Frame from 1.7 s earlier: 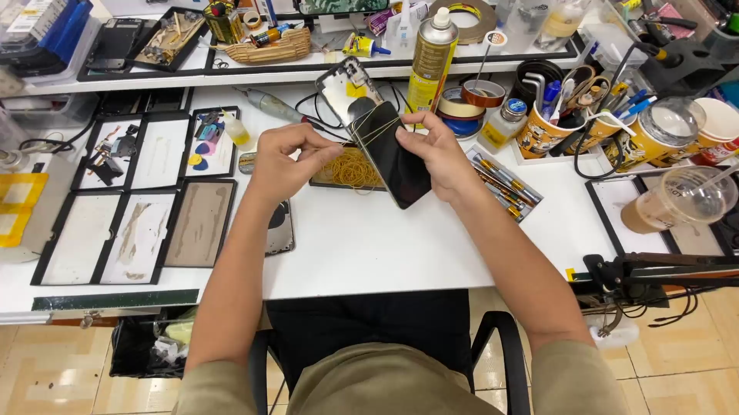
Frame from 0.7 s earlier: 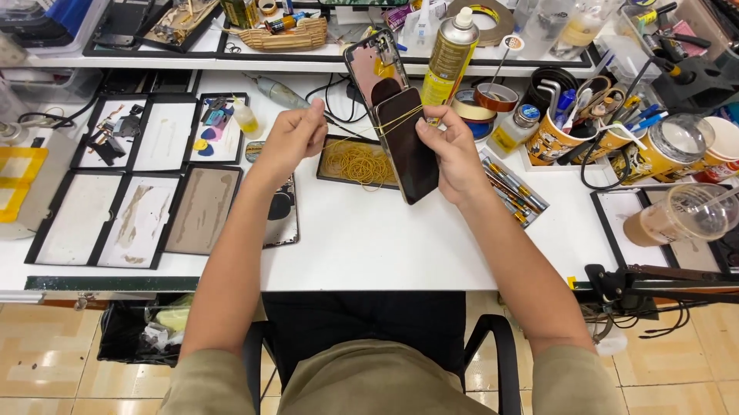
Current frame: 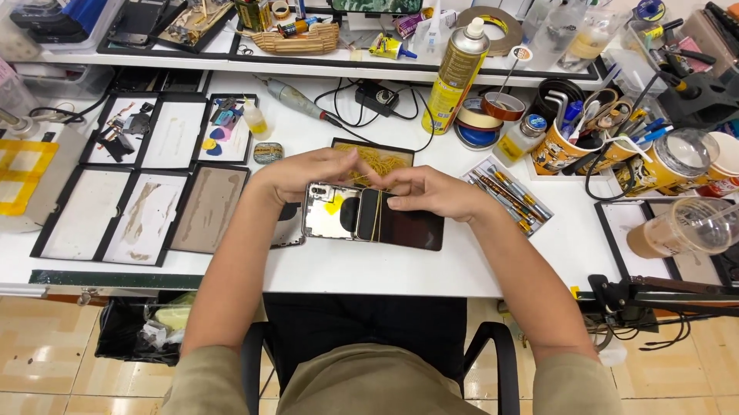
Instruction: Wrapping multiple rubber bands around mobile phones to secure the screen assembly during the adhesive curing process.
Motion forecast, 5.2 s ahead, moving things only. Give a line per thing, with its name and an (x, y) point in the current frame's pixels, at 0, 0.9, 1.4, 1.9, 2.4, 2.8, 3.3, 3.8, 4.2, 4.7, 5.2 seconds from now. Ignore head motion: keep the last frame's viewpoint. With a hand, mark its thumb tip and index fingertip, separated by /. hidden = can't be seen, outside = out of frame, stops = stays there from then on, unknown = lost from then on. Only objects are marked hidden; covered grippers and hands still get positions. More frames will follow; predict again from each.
black-screened phone bundled with a dark blue phone housing: (374, 217) (386, 167) (389, 149) (372, 151) (371, 155) (373, 159) (382, 160) (389, 143) (384, 137) (383, 138) (385, 145)
yellow rubber band: (378, 216) (385, 159) (384, 134) (376, 154) (373, 157) (372, 160) (382, 159) (392, 137) (390, 135) (388, 139) (387, 141)
left hand: (361, 149)/(377, 184) (337, 168)/(351, 145) (343, 139)/(347, 121) (366, 130)/(361, 129) (362, 134)/(360, 134) (360, 132)/(360, 137) (383, 147)/(383, 147) (371, 138)/(364, 134) (362, 122)/(340, 97) (358, 122)/(346, 90) (372, 138)/(348, 88)
right hand: (386, 202)/(372, 190) (403, 155)/(399, 140) (412, 143)/(411, 126) (391, 157)/(389, 131) (387, 164)/(384, 141) (387, 165)/(382, 144) (395, 161)/(391, 139) (410, 143)/(414, 118) (409, 142)/(417, 118) (405, 145)/(417, 129) (403, 148)/(402, 140)

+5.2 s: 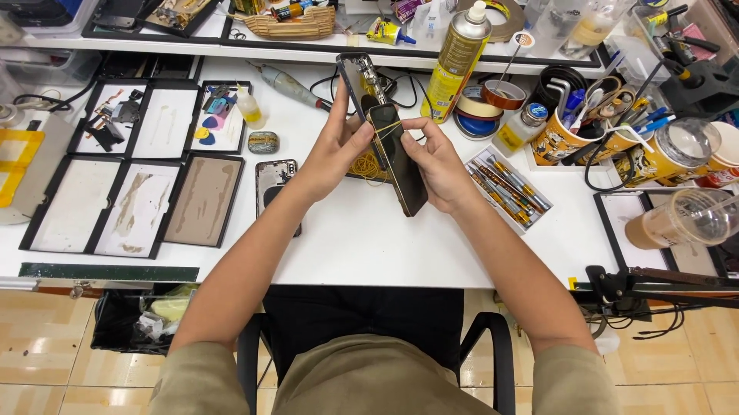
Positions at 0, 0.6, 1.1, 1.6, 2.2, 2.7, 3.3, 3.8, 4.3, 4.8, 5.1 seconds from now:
black-screened phone bundled with a dark blue phone housing: (383, 134) (379, 132) (376, 131) (374, 121) (378, 119) (380, 122) (386, 109) (401, 105) (382, 109) (392, 127) (391, 127)
yellow rubber band: (386, 129) (385, 129) (384, 131) (385, 129) (387, 127) (391, 129) (398, 129) (415, 121) (400, 127) stops
left hand: (371, 126)/(345, 74) (367, 123)/(342, 74) (370, 127)/(338, 72) (374, 123)/(328, 66) (392, 141)/(374, 88) (393, 136)/(377, 96) (366, 115)/(321, 87) (393, 142)/(397, 134) (390, 131)/(364, 107) (387, 129)/(391, 120) (384, 131)/(390, 124)
right hand: (402, 136)/(401, 128) (402, 134)/(398, 127) (397, 136)/(394, 128) (378, 159)/(392, 112) (382, 158)/(409, 105) (384, 157)/(408, 113) (381, 160)/(426, 109) (395, 146)/(438, 101) (381, 159)/(423, 109) (426, 125)/(427, 111) (423, 122)/(421, 116)

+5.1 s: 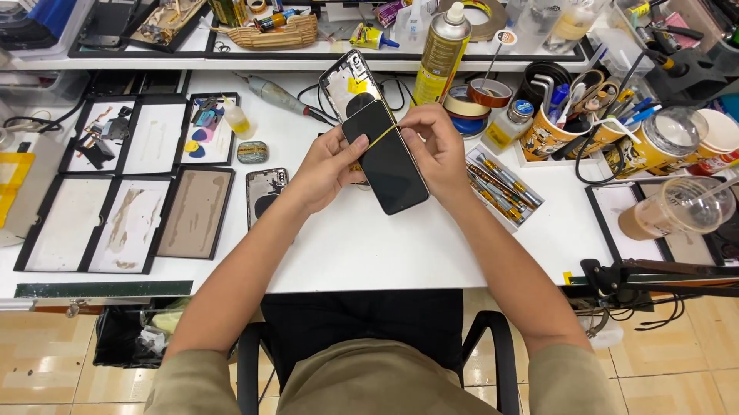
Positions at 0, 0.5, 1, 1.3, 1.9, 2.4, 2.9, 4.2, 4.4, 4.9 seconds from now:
black-screened phone bundled with a dark blue phone housing: (374, 133) (386, 144) (377, 137) (362, 131) (351, 134) (368, 117) (368, 120) (379, 107) (377, 106) (353, 121)
yellow rubber band: (381, 136) (392, 151) (386, 146) (378, 137) (366, 146) (374, 138) (382, 140) (387, 136) (387, 137) (371, 149)
left hand: (367, 137)/(374, 129) (378, 148)/(386, 140) (371, 141)/(377, 133) (365, 132)/(364, 122) (360, 131)/(340, 105) (376, 150)/(369, 127) (377, 155)/(373, 141) (375, 155)/(357, 141) (374, 158)/(357, 142) (359, 136)/(346, 94)
right hand: (405, 126)/(403, 120) (419, 128)/(416, 128) (417, 116)/(411, 112) (389, 134)/(383, 126) (357, 167)/(363, 129) (378, 146)/(369, 124) (377, 147)/(371, 122) (412, 137)/(378, 122) (414, 138)/(379, 126) (362, 172)/(368, 123)

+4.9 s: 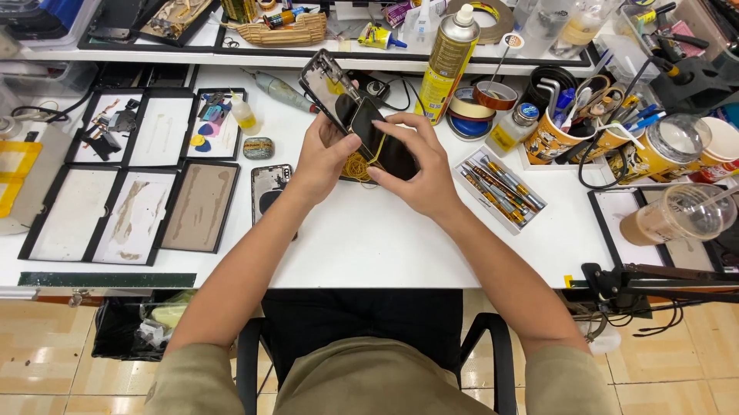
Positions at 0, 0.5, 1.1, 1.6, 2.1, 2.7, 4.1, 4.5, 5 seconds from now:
black-screened phone bundled with a dark blue phone housing: (363, 118) (363, 130) (363, 130) (365, 128) (379, 116) (387, 120) (387, 122) (381, 120) (373, 119)
yellow rubber band: (380, 146) (381, 155) (384, 152) (385, 155) (400, 143) stops
yellow rubber band: hidden hidden hidden hidden hidden (347, 143) (369, 146) (362, 137) hidden
left hand: (369, 132)/(357, 91) (366, 142)/(367, 99) (371, 147)/(366, 98) (374, 160)/(372, 101) (356, 169)/(352, 155) (343, 144)/(345, 137) (369, 155)/(370, 146) (360, 129)/(363, 122) (371, 143)/(369, 140)
right hand: (371, 169)/(378, 120) (371, 174)/(395, 135) (370, 171)/(392, 121) (365, 180)/(384, 119) (377, 160)/(407, 111) (383, 151)/(407, 115) (382, 151)/(405, 117) (376, 158)/(406, 115) (377, 164)/(408, 113)

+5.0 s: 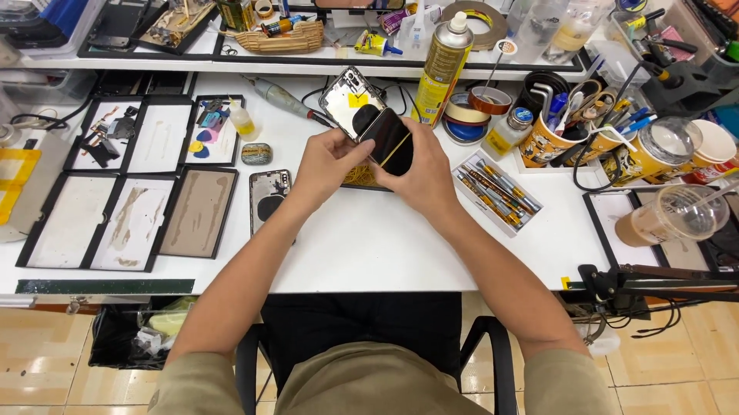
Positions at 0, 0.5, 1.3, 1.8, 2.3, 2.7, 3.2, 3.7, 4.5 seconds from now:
black-screened phone bundled with a dark blue phone housing: (369, 124) (367, 126) (377, 154) (373, 151) (372, 157) (373, 146) (392, 114) (403, 112) (380, 179)
yellow rubber band: (396, 149) (388, 152) (385, 178) (383, 173) (384, 175) (391, 158) (411, 140) (420, 135) (406, 183)
yellow rubber band: hidden hidden hidden hidden hidden hidden (382, 132) (390, 153) (385, 176)
left hand: (367, 148)/(365, 145) (364, 146)/(364, 145) (311, 102)/(379, 130) (321, 101)/(371, 123) (304, 94)/(325, 118) (325, 107)/(337, 114) (364, 153)/(362, 162) (380, 175)/(376, 190) (303, 105)/(344, 142)
right hand: (373, 168)/(403, 118) (363, 170)/(397, 125) (398, 174)/(365, 161) (394, 166)/(373, 156) (389, 177)/(377, 160) (369, 174)/(387, 142) (382, 153)/(415, 114) (396, 143)/(423, 102) (404, 204)/(375, 159)

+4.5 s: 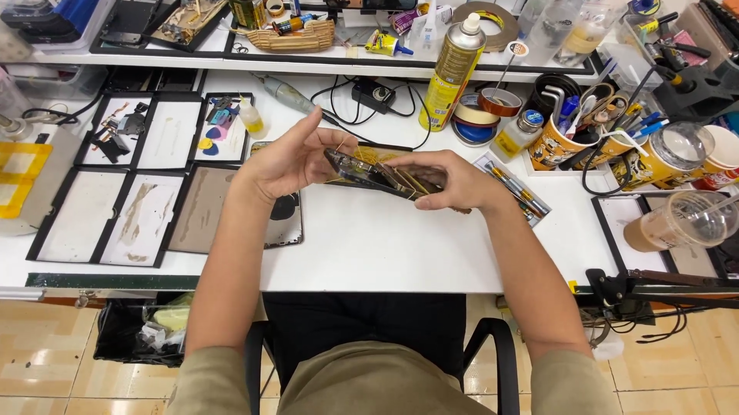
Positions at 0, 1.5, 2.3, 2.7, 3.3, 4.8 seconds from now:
black-screened phone bundled with a dark blue phone housing: (390, 180) (381, 134) (404, 121) (405, 121) (406, 121) (369, 158)
yellow rubber band: (416, 184) (402, 158) (421, 152) (422, 150) (424, 148) (391, 174)
yellow rubber band: (395, 178) (386, 141) (411, 131) (412, 133) (416, 134) (382, 166)
left hand: (315, 105)/(355, 143) (385, 154)/(388, 134) (387, 148)/(390, 144) (386, 148)/(391, 143) (392, 154)/(396, 145) (365, 126)/(362, 108)
right hand: (413, 206)/(385, 160) (380, 172)/(407, 116) (391, 160)/(432, 110) (389, 159)/(432, 116) (395, 157)/(431, 117) (368, 193)/(386, 147)

